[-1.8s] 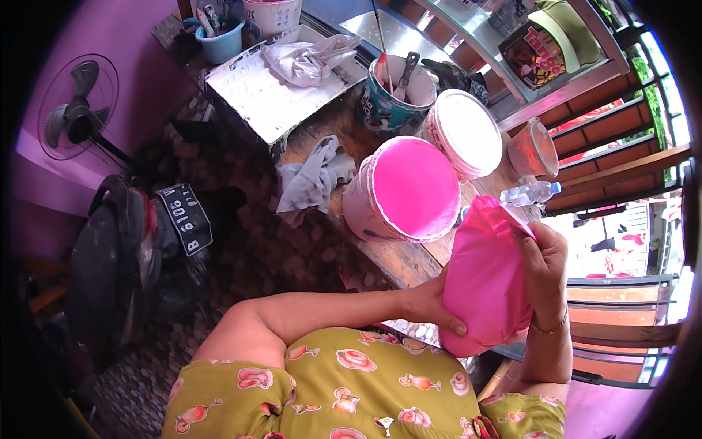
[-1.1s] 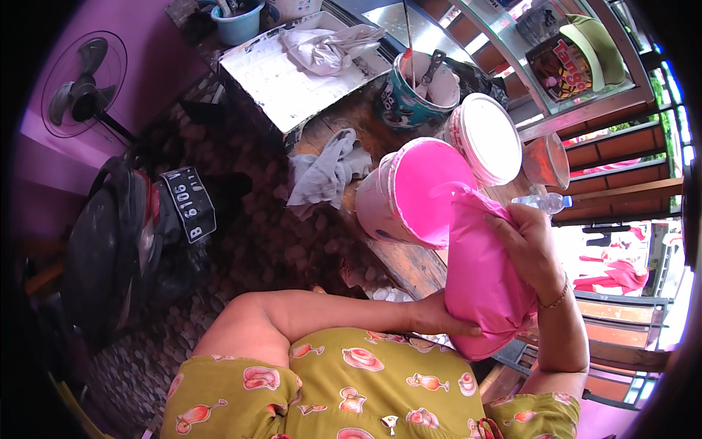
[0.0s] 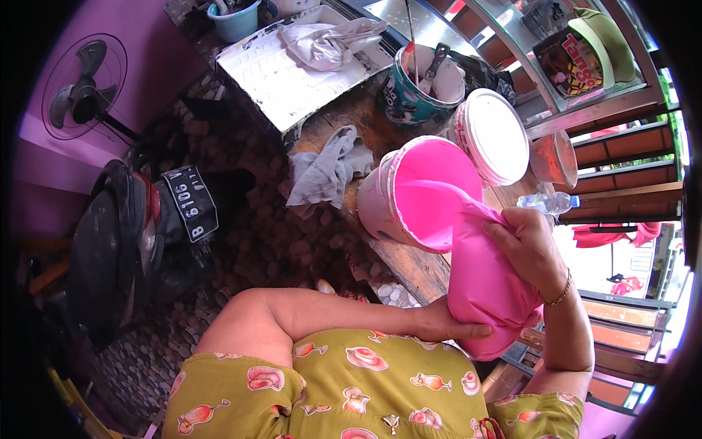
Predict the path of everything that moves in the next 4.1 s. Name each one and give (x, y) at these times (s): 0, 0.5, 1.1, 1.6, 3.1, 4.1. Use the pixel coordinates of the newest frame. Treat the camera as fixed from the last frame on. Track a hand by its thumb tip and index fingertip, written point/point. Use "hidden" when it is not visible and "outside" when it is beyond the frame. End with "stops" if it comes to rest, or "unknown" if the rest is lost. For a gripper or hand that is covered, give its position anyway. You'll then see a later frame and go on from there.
right hand: (492, 226)/(506, 238) (490, 225)/(505, 229) (474, 237)/(493, 233) (480, 243)/(490, 235) (478, 251)/(505, 239) (477, 243)/(495, 232)

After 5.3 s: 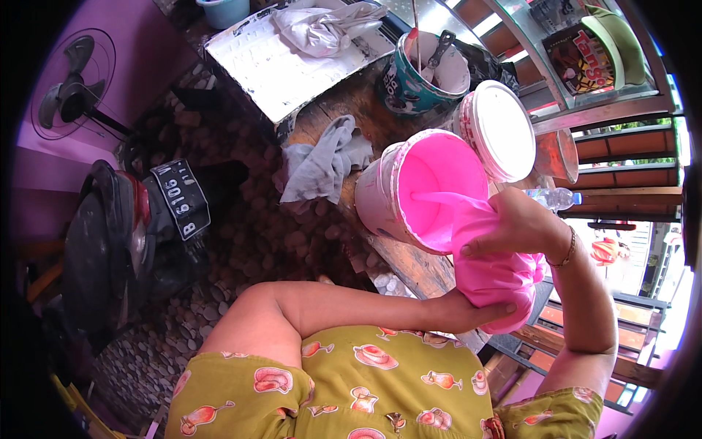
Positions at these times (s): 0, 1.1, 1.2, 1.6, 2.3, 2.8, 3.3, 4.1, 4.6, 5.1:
plastic bag of pink paint: (495, 269) (490, 264) (489, 264) (489, 260) (478, 256) (471, 257) (470, 255) (473, 256) (472, 259) (471, 262)
left hand: (512, 312)/(519, 286) (513, 304)/(519, 285) (513, 304)/(519, 284) (515, 300)/(521, 280) (497, 307)/(496, 284) (474, 306)/(475, 262) (455, 292)/(448, 275) (450, 288)/(437, 267) (448, 286)/(435, 263) (444, 280)/(437, 264)
right hand: (472, 251)/(494, 229) (472, 243)/(489, 224) (474, 243)/(487, 222) (467, 238)/(479, 216) (482, 232)/(482, 228) (493, 237)/(487, 227) (498, 236)/(496, 226) (504, 241)/(506, 234) (505, 246)/(508, 241) (503, 252)/(508, 244)

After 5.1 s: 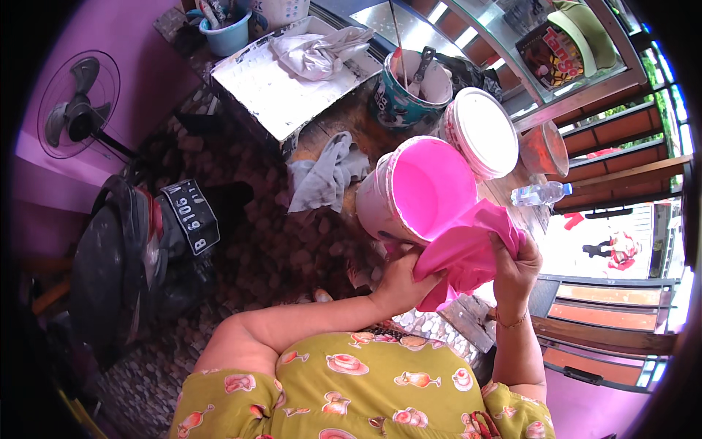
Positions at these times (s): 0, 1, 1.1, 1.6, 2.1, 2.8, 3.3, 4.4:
plastic bag of pink paint: (466, 252) (462, 255) (462, 255) (465, 260) (466, 262) (492, 273) (481, 268) (476, 280)
left hand: (443, 273)/(436, 259) (441, 270)/(440, 258) (442, 272)/(442, 259) (443, 278)/(432, 262) (441, 282)/(429, 260) (462, 289)/(459, 251) (466, 259)/(474, 238) (484, 258)/(484, 252)
right hand: (494, 239)/(497, 231) (488, 240)/(489, 234) (488, 240)/(490, 234) (494, 248)/(495, 245) (495, 253)/(498, 246) (519, 266)/(524, 261) (492, 268)/(501, 264) (491, 284)/(497, 277)

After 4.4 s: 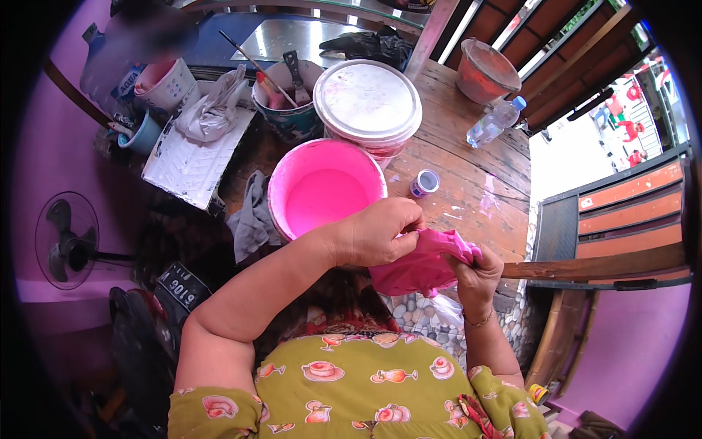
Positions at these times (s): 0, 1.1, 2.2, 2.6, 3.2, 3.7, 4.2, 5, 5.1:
left hand: (415, 239)/(416, 231) (430, 221)/(425, 217) (435, 215)/(431, 210) (444, 218)/(447, 207) (436, 218)/(429, 217) (438, 226)/(442, 210) (435, 216)/(427, 215) (435, 227)/(429, 225) (435, 226)/(429, 226)
right hand: (450, 258)/(452, 249) (457, 254)/(466, 232) (401, 182)/(401, 174) (300, 243)/(316, 237) (332, 212)/(302, 215) (297, 225)/(284, 218) (449, 270)/(459, 236) (435, 263)/(446, 230) (439, 257)/(446, 234)

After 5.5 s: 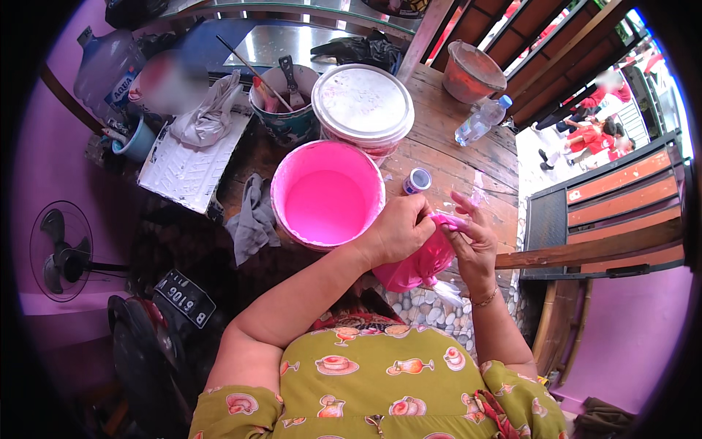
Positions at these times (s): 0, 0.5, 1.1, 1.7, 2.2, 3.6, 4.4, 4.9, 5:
plastic bag of pink paint: (421, 261) (421, 259) (427, 263) (414, 274) (411, 273) (425, 265) (497, 191) (464, 100) (458, 98)
left hand: (432, 221)/(426, 220) (426, 218)/(423, 216) (428, 221)/(429, 213) (446, 231)/(443, 206) (437, 225)/(435, 209) (440, 226)/(436, 227) (542, 100)/(554, 109) (496, 30)/(496, 39) (483, 31)/(482, 39)
right hand: (444, 232)/(444, 216) (435, 222)/(434, 207) (359, 174)/(361, 174) (302, 196)/(308, 198) (294, 198)/(288, 186) (452, 252)/(480, 221) (568, 133)/(580, 98) (508, 56)/(527, 41) (494, 54)/(514, 39)

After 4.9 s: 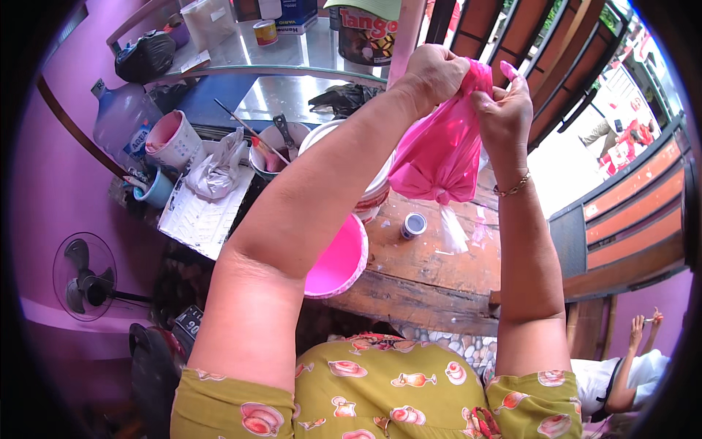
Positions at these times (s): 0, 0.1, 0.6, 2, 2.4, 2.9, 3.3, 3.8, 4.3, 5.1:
plastic bag of pink paint: (441, 145) (437, 143) (418, 162) (415, 183) stops
left hand: (465, 63)/(467, 74) (455, 66)/(456, 75) (432, 108)/(425, 109) (420, 152)/(419, 144) (418, 149)/(419, 135) (417, 152)/(416, 130) (425, 158)/(416, 132) (430, 159)/(421, 145) (431, 155)/(423, 149) (423, 154)/(420, 152)
right hand: (479, 91)/(501, 67) (467, 90)/(490, 67) (434, 123)/(452, 104) (420, 171)/(419, 149) (420, 162)/(417, 152) (422, 153)/(418, 150) (424, 148)/(419, 146) (426, 143)/(421, 142) (425, 140)/(422, 138) (464, 125)/(462, 121)

